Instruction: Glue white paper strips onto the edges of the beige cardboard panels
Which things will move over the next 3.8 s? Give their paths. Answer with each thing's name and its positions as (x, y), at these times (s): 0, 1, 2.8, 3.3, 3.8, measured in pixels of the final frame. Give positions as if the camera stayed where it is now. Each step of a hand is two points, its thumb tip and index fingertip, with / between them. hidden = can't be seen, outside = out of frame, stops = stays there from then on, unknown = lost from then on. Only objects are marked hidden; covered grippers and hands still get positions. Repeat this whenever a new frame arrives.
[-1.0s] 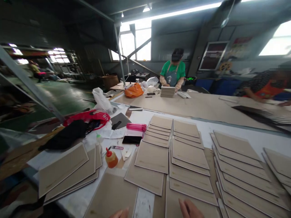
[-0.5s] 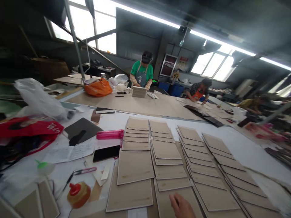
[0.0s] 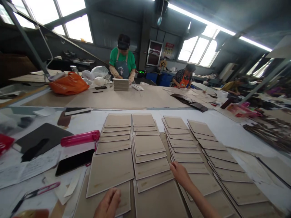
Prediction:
bundle of white paper strips: hidden hidden hidden (133, 127) (133, 118)
left hand: (120, 190)/(121, 196) (138, 149)/(137, 148) (128, 159)/(129, 156) unknown
right hand: (171, 164)/(170, 168) (160, 133)/(160, 134) (134, 133)/(134, 132) (136, 130)/(134, 129) (134, 118)/(136, 119)

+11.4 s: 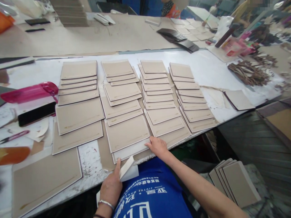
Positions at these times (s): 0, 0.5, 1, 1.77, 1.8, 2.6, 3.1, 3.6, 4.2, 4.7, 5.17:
bundle of white paper strips: (118, 177) (119, 177) (120, 175) (120, 176) (120, 176) (109, 177) (107, 171) (127, 170) (117, 171) (117, 167) (119, 163)
white paper strip: hidden hidden hidden hidden hidden hidden (119, 156) (131, 150) (126, 141) stops
left hand: (114, 179)/(118, 160) (114, 179)/(118, 160) (114, 179)/(119, 160) (115, 177)/(118, 160) (116, 177)/(118, 160) (121, 183)/(125, 180) (119, 166)/(124, 166) (121, 172)/(126, 166) (112, 170)/(120, 163) (110, 164)/(117, 160) (110, 163)/(118, 158)
right hand: (147, 144)/(150, 143) (146, 145)/(150, 144) (152, 145)/(153, 143) (152, 156)/(143, 148) (152, 156)/(143, 148) (112, 163)/(112, 168) (116, 164)/(117, 167) (121, 158)/(125, 158) (120, 141)/(123, 142) (118, 142)/(121, 142) (117, 143)/(120, 142)

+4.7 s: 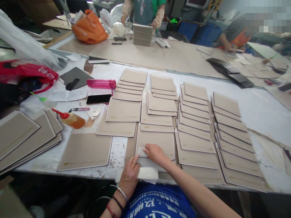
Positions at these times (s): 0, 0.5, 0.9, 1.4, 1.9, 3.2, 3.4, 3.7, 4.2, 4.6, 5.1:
bundle of white paper strips: (139, 174) (141, 171) (140, 170) (141, 169) (141, 169) (141, 169) (138, 159) (140, 175) (153, 174) (177, 177) (191, 179)
white paper strip: (148, 153) (149, 153) (153, 153) (153, 153) (153, 152) (154, 152) (157, 154) (161, 156) stops
white paper strip: hidden hidden hidden hidden hidden hidden hidden hidden (161, 164) (189, 170) (205, 173)
left hand: (134, 167)/(140, 167) (133, 167)/(140, 165) (133, 167)/(140, 166) (132, 168)/(140, 166) (134, 167)/(141, 165) (133, 166)/(140, 165) (138, 166)/(141, 163) (153, 178)/(154, 180) (167, 184)/(162, 183) (192, 185)/(181, 177) (202, 179)/(193, 175)
right hand: (145, 150)/(146, 151) (144, 151)/(146, 150) (164, 152)/(166, 152) (165, 152)/(167, 150) (165, 153)/(167, 151) (163, 166)/(166, 155) (166, 166)/(165, 156) (146, 174)/(148, 169) (167, 172)/(166, 175) (193, 169)/(191, 174) (208, 168)/(204, 176)

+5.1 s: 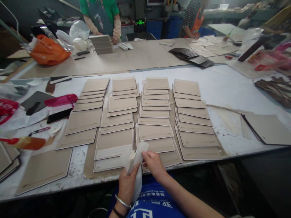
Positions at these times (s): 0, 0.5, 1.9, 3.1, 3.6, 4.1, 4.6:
bundle of white paper strips: (130, 167) (124, 169) (141, 186) (145, 185) stops
white paper strip: (140, 157) (157, 145) (151, 165) (158, 163) (159, 164) (159, 164) (161, 162)
left hand: (139, 163)/(138, 162) (132, 166)/(135, 168) (142, 178)/(145, 175) stops
right hand: (142, 152)/(143, 160) (158, 141)/(158, 145) (151, 162)/(154, 166) (174, 161)/(175, 160) (174, 158)/(175, 156) (174, 158)/(175, 156) (181, 157)/(183, 155)

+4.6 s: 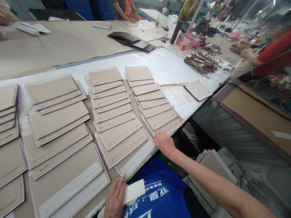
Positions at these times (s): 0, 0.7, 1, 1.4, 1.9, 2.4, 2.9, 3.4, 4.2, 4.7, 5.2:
bundle of white paper strips: (129, 194) (126, 195) (104, 185) (110, 177) (118, 180) (117, 190) (116, 183) (117, 179) (119, 177) stops
white paper strip: hidden hidden hidden hidden (125, 161) (120, 158) (118, 155) (119, 155) (124, 151) (126, 150) (126, 150)
left hand: (122, 192)/(127, 184) (123, 190)/(126, 184) (113, 182)/(122, 182) (122, 174)/(127, 184) (128, 177)/(132, 184) (113, 186)/(118, 179) (107, 182)/(114, 175) (106, 182)/(115, 171) (110, 180)/(117, 171) stops
right hand: (154, 142)/(155, 139) (153, 159)/(150, 148) (140, 162)/(137, 157) (118, 179)/(117, 165) (126, 153)/(128, 155) (117, 156)/(120, 157) (114, 154)/(115, 152) (114, 155)/(116, 152) (131, 144)/(134, 142) (139, 137)/(141, 136) (140, 138)/(142, 136)

